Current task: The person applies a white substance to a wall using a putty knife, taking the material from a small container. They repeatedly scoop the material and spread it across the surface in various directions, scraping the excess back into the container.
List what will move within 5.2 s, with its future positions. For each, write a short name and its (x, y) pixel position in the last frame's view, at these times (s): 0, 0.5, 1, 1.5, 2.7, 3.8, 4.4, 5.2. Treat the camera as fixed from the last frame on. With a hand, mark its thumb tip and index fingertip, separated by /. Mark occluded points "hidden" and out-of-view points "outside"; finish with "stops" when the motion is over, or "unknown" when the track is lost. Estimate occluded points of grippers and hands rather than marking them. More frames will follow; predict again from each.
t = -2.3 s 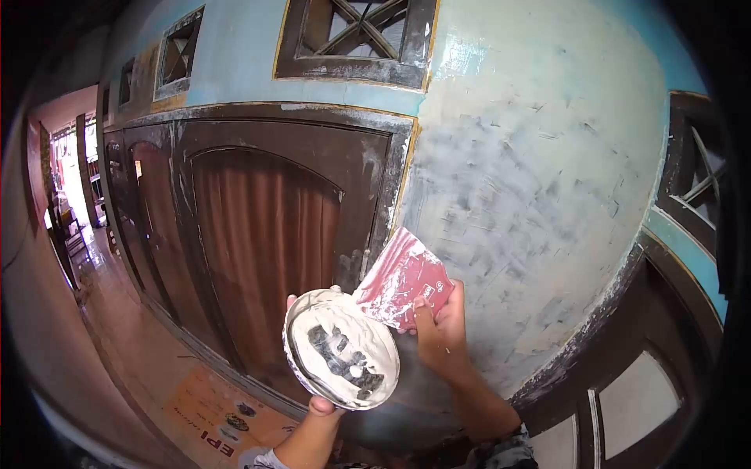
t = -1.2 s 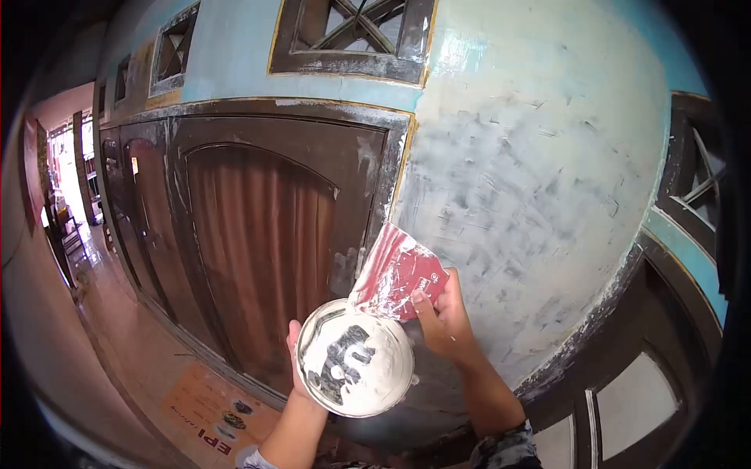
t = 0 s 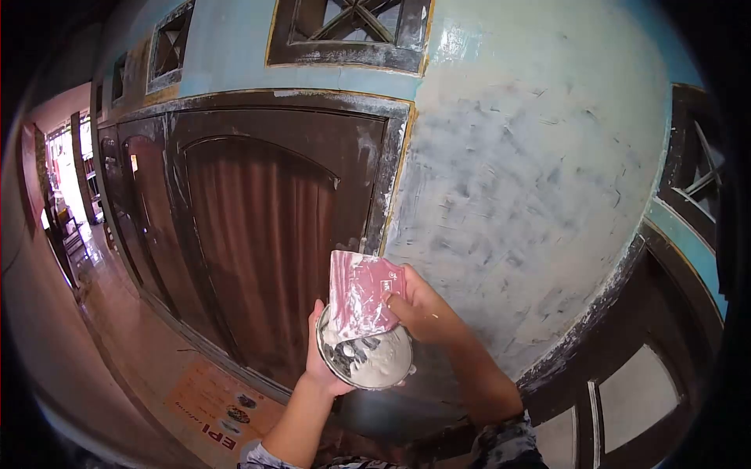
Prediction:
round shallow container of white putty: (365, 349) (343, 327) (342, 318) (345, 319) (422, 234) (411, 200) (401, 214) (381, 212)
red plastic putty scraper: (366, 293) (392, 284) (392, 295) (384, 305) outside outside outside outside
left hand: (318, 301)/(381, 298) (290, 293)/(350, 284) (291, 288)/(355, 281) (296, 293)/(359, 286) (352, 206)/(429, 192) (335, 176)/(416, 156) (325, 189)/(384, 175) (312, 189)/(370, 179)
right hand: (383, 298)/(375, 279) (415, 287)/(400, 263) (411, 291)/(399, 275) (404, 299)/(389, 285) outside unknown

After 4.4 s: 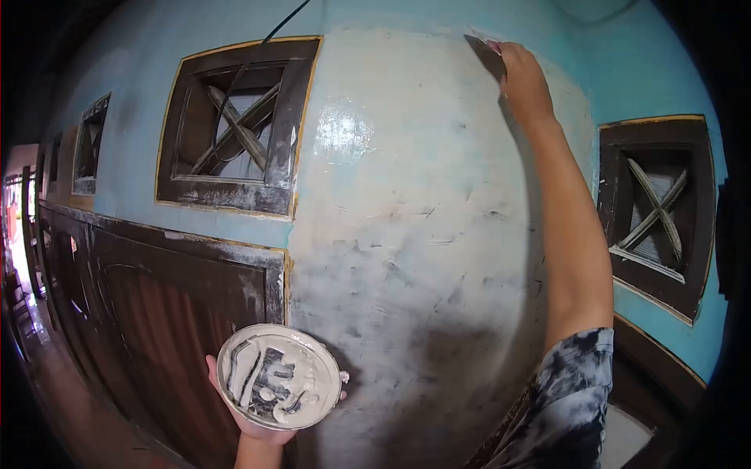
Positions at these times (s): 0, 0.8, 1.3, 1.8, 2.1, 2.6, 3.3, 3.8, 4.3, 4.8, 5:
round shallow container of white putty: (279, 376) (266, 369) (257, 369) (249, 370) (258, 367) (255, 368) (250, 370) (254, 369) (260, 373) (243, 385) (246, 406)
red plastic putty scraper: (487, 54) (483, 63) (484, 62) (479, 71) (478, 61) (471, 68) (449, 109) (473, 143) (444, 151) (477, 139) (489, 129)
right hand: (510, 65)/(499, 45) (502, 80)/(486, 63) (505, 83)/(486, 59) (505, 98)/(483, 70) (497, 94)/(478, 69) (489, 100)/(465, 72) (476, 130)/(454, 100) (497, 175)/(478, 135) (459, 171)/(447, 140) (489, 171)/(473, 139) (504, 161)/(490, 123)

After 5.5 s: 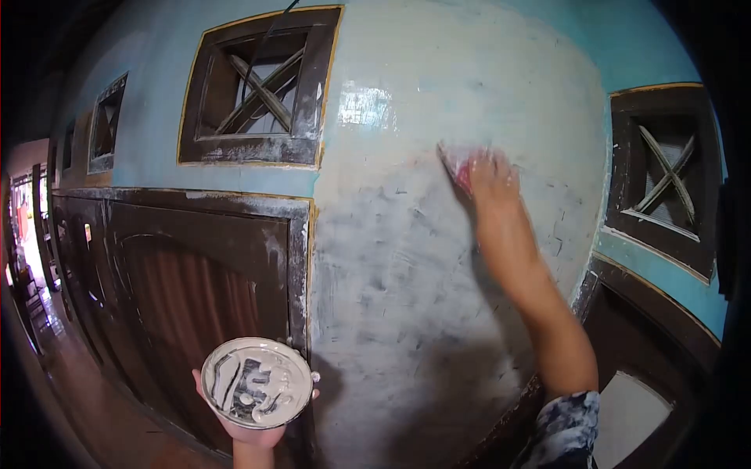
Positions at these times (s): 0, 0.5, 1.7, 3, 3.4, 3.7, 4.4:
round shallow container of white putty: (257, 382) (234, 402) (268, 423) (241, 429) (220, 440) (228, 440) (234, 445)
red plastic putty scraper: (467, 165) (432, 227) (353, 398) (327, 384) (312, 404) (306, 404) (302, 404)
left hand: (193, 372)/(259, 341) (175, 395)/(229, 362) (212, 399)/(264, 383) (184, 439)/(222, 395) outside/(205, 394) outside/(191, 399) outside/(202, 408)
right hand: (485, 192)/(477, 155) (437, 262)/(427, 223) (361, 399)/(343, 393) (355, 404)/(346, 381) (338, 423)/(336, 410) (326, 426)/(328, 413) (318, 430)/(325, 412)

